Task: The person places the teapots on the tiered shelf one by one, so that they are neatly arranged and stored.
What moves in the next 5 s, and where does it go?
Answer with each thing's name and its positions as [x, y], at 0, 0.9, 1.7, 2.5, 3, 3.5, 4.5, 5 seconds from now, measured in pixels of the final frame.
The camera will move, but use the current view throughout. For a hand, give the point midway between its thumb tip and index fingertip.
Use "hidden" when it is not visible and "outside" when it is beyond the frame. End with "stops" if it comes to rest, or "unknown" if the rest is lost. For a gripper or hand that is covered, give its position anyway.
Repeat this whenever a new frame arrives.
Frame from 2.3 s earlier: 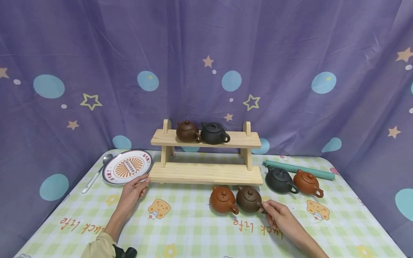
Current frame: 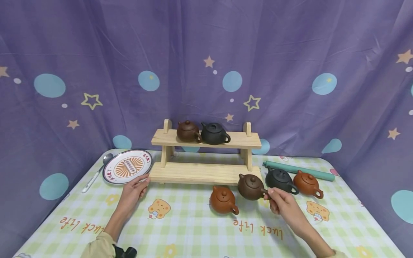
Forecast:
dark brown clay teapot: [250, 186] [250, 176] [249, 165] [248, 154] [248, 147] [247, 142] [243, 136] [240, 134]
right hand: [261, 194] [260, 182] [260, 171] [258, 160] [259, 154] [256, 148] [251, 141] [248, 139]

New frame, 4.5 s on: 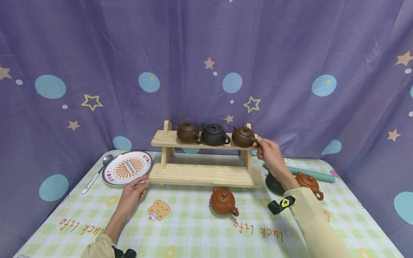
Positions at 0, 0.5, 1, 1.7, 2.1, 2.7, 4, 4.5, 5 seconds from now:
right hand: [251, 142] [248, 140] [247, 141] [244, 139] [244, 138] [249, 140] [250, 181] [245, 194] [241, 202]

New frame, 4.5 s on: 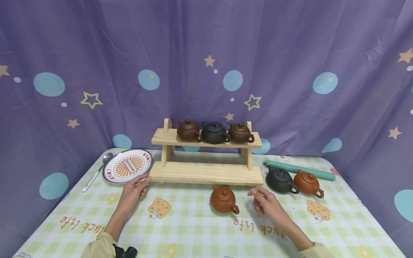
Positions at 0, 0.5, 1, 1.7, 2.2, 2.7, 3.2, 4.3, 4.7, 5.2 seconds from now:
right hand: [245, 192] [241, 200] [238, 203] [233, 205] [230, 208] [228, 208] [228, 208] [230, 207] [230, 205] [227, 199]

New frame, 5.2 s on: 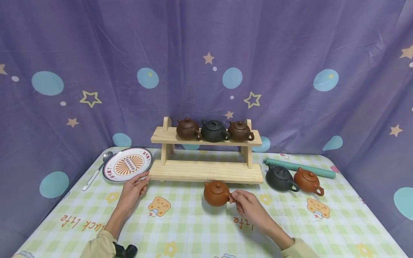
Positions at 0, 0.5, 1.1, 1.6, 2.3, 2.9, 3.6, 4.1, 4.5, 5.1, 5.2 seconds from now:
orange clay teapot: [216, 193] [210, 186] [200, 177] [196, 172] [190, 168] [187, 166] stops
right hand: [226, 197] [220, 190] [210, 183] [204, 177] [198, 173] [194, 170] [190, 170] [190, 170] [195, 169] [207, 170] [209, 170]

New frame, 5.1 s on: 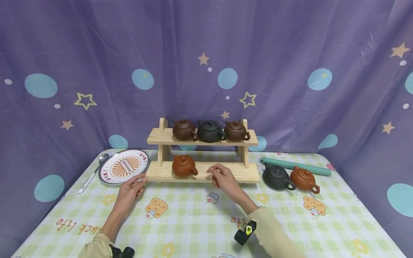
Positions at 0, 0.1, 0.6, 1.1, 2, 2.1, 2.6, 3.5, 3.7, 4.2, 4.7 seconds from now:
right hand: [204, 170] [206, 171] [221, 174] [239, 175] [276, 179] [281, 179] [292, 179] [290, 181] [287, 183] [284, 184] [284, 185]

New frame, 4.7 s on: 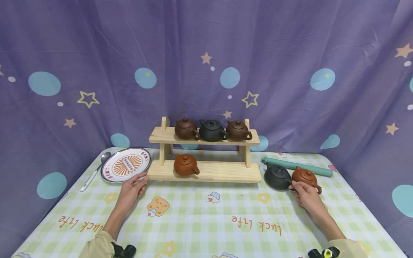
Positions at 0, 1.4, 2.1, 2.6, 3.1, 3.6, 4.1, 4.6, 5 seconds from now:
black clay teapot: [277, 177] [278, 176] [270, 173] [258, 172] [245, 171] [235, 169] [227, 168] [221, 168] [217, 168]
right hand: [286, 185] [288, 182] [284, 182] [271, 180] [259, 177] [248, 175] [239, 173] [232, 173] [228, 172]

